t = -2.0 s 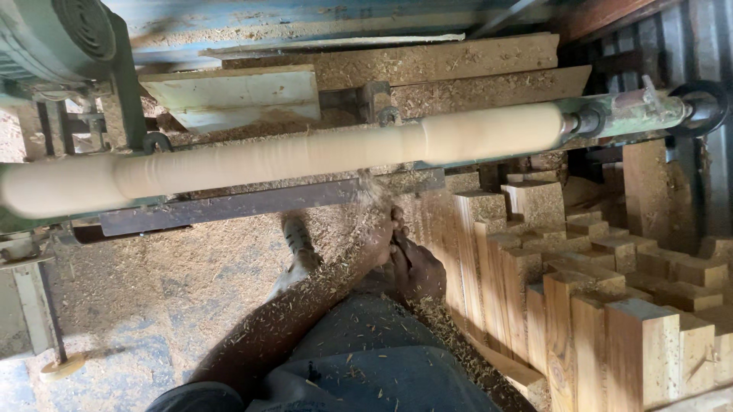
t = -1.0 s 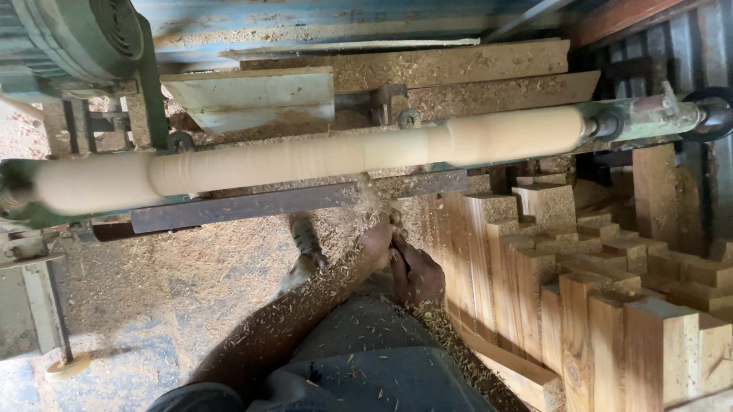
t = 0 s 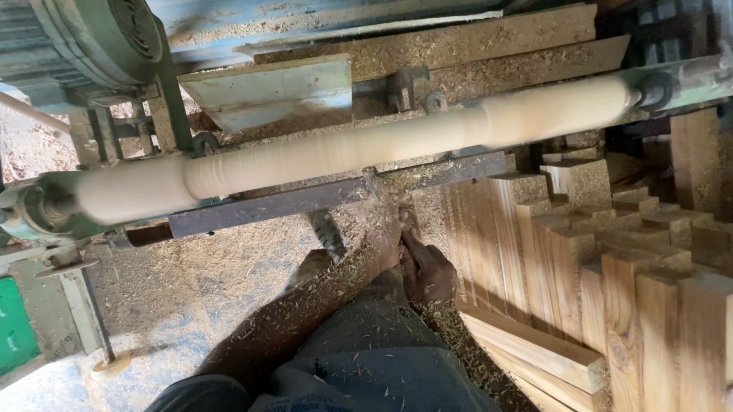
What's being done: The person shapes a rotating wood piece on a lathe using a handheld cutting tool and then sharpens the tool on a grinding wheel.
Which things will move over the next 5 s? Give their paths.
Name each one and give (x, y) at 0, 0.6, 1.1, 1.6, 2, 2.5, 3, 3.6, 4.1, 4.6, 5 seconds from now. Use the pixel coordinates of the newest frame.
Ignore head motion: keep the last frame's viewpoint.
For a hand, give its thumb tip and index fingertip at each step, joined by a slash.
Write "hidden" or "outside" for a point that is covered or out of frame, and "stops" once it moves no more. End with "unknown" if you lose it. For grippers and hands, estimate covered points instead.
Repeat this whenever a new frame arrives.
narrow turning gouge with black handle: (391, 215) (378, 218) (372, 220) (368, 218) (352, 222) (331, 228) (318, 229) (293, 237) (282, 241) (309, 238) (298, 237)
left hand: (398, 218)/(405, 206) (389, 220)/(395, 206) (383, 220)/(389, 204) (373, 223)/(381, 203) (355, 225)/(370, 202) (335, 224)/(353, 202) (330, 219)/(349, 212) (290, 228)/(320, 219) (286, 231)/(308, 225) (330, 215)/(337, 221) (289, 257)/(297, 228)
right hand: (404, 246)/(406, 229) (391, 255)/(391, 238) (387, 261)/(387, 243) (381, 267)/(380, 244) (360, 266)/(356, 242) (331, 267)/(326, 249) (311, 274)/(310, 256) (286, 282)/(282, 265) (277, 288)/(276, 269) (302, 276)/(305, 257) (293, 275)/(291, 258)

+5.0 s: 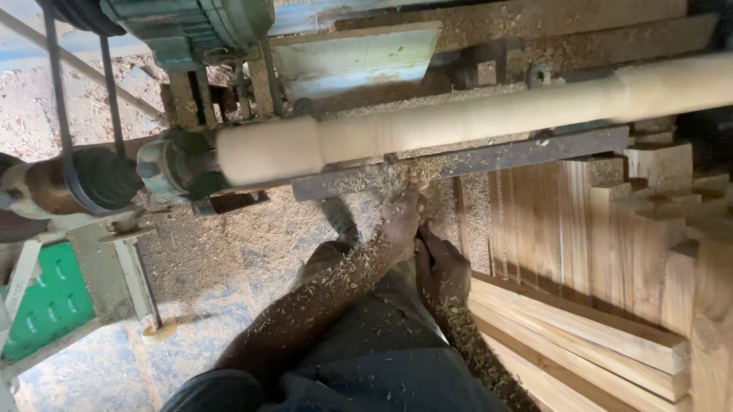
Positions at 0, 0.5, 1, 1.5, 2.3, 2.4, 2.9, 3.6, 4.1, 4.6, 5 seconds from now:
narrow turning gouge with black handle: (410, 205) (394, 209) (382, 211) (461, 199) (439, 199) (439, 199) (435, 201) (525, 189) (483, 191) (470, 193) (465, 194)
left hand: (385, 227)/(398, 197) (373, 212)/(404, 192) (387, 182)/(401, 177) (450, 181)/(466, 182) (445, 181)/(452, 188) (444, 180)/(454, 185) (437, 179)/(446, 188) (523, 168)/(526, 183) (474, 186)/(476, 187) (458, 196)/(464, 186) (455, 198)/(469, 177)
right hand: (422, 239)/(419, 222) (411, 246)/(409, 234) (400, 243)/(398, 228) (476, 228)/(476, 210) (459, 231)/(459, 214) (457, 234)/(457, 216) (452, 238)/(452, 218) (545, 220)/(544, 202) (515, 226)/(512, 210) (495, 237)/(494, 213) (483, 240)/(478, 224)

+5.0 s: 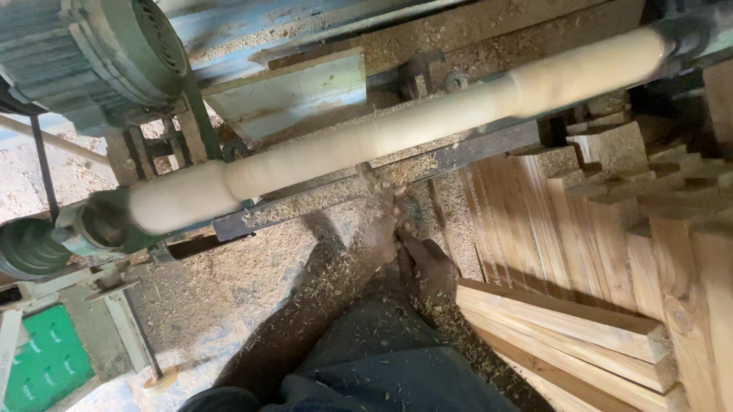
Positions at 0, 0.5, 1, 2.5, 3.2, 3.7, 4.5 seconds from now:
narrow turning gouge with black handle: (387, 211) (388, 212) (471, 192) (419, 208) (483, 194) (453, 201) (489, 192)
left hand: (386, 214)/(397, 192) (386, 210)/(397, 194) (457, 192)/(456, 179) (417, 214)/(424, 200) (476, 198)/(473, 175) (450, 211)/(451, 191) (474, 214)/(464, 188)
right hand: (400, 255)/(393, 240) (402, 250)/(399, 232) (490, 223)/(491, 204) (446, 240)/(441, 218) (513, 218)/(510, 202) (484, 231)/(480, 213) (512, 218)/(512, 202)

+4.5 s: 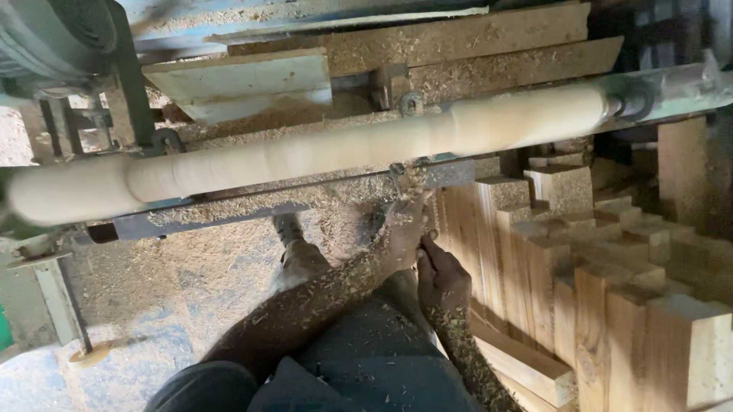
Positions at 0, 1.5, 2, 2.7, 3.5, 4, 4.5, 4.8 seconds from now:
narrow turning gouge with black handle: (415, 216) (403, 222) (471, 208) (454, 213) (440, 228) (186, 320) outside outside
left hand: (404, 235)/(399, 206) (394, 218)/(401, 202) (432, 211)/(440, 194) (431, 216)/(439, 196) (369, 245)/(397, 227) (249, 351)/(242, 339) outside outside
right hand: (422, 252)/(426, 234) (419, 255)/(417, 236) (481, 246)/(482, 227) (463, 245)/(464, 231) (447, 252)/(449, 238) (277, 316)/(269, 295) (185, 401)/(169, 374) outside/(11, 383)

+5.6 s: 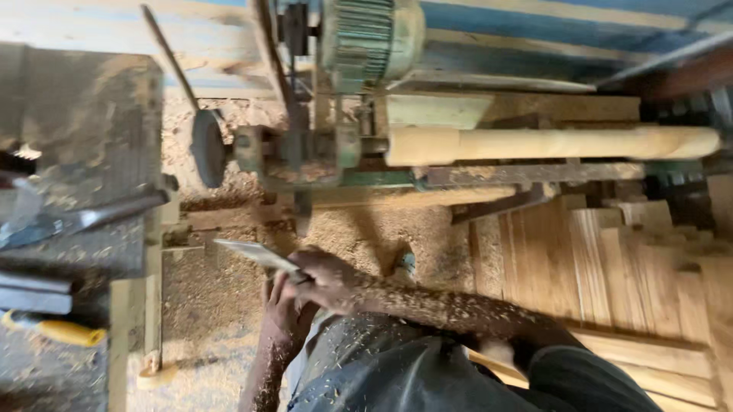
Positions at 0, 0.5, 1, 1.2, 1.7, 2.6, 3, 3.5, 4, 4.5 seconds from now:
wide flat chisel: (278, 264) (498, 221) (478, 207) (477, 204) (460, 208) (460, 202) (451, 206) (455, 205) (469, 202) (621, 198)
left hand: (320, 302)/(306, 278) (440, 231)/(436, 226) (437, 206)/(442, 213) (447, 198)/(453, 203) (436, 208)/(446, 212) (436, 207)/(450, 216) (427, 213)/(441, 212) (420, 226)/(441, 226) (436, 225)/(447, 219) (557, 215)/(553, 220)
right hand: (287, 291)/(281, 278) (456, 251)/(460, 241) (444, 244)/(445, 231) (443, 244)/(447, 232) (437, 253)/(443, 245) (437, 252)/(443, 243) (433, 254)/(441, 242) (438, 250)/(444, 235) (446, 251)/(451, 233) (559, 245)/(572, 225)

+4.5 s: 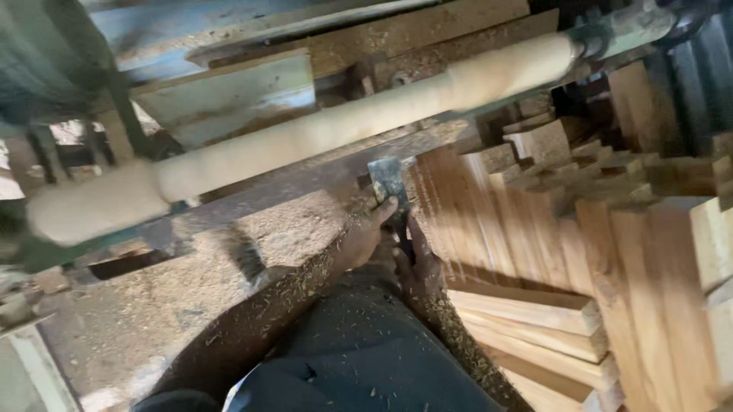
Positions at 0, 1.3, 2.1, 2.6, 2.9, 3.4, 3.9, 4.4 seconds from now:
wide flat chisel: (395, 207) (464, 173) (463, 171) (463, 168) (460, 168) (456, 170) (450, 173) (443, 176)
left hand: (395, 205)/(406, 205) (435, 229)/(432, 236) (449, 145)/(467, 155) (449, 142)/(468, 154) (447, 141)/(453, 154) (440, 145)/(441, 158) (435, 150)/(426, 164) (424, 168)/(437, 175)
right hand: (393, 250)/(411, 217) (463, 207)/(479, 178) (471, 197)/(474, 171) (474, 187)/(475, 167) (471, 192)/(472, 171) (466, 194)/(467, 178) (462, 197)/(465, 178) (461, 200)/(465, 177)

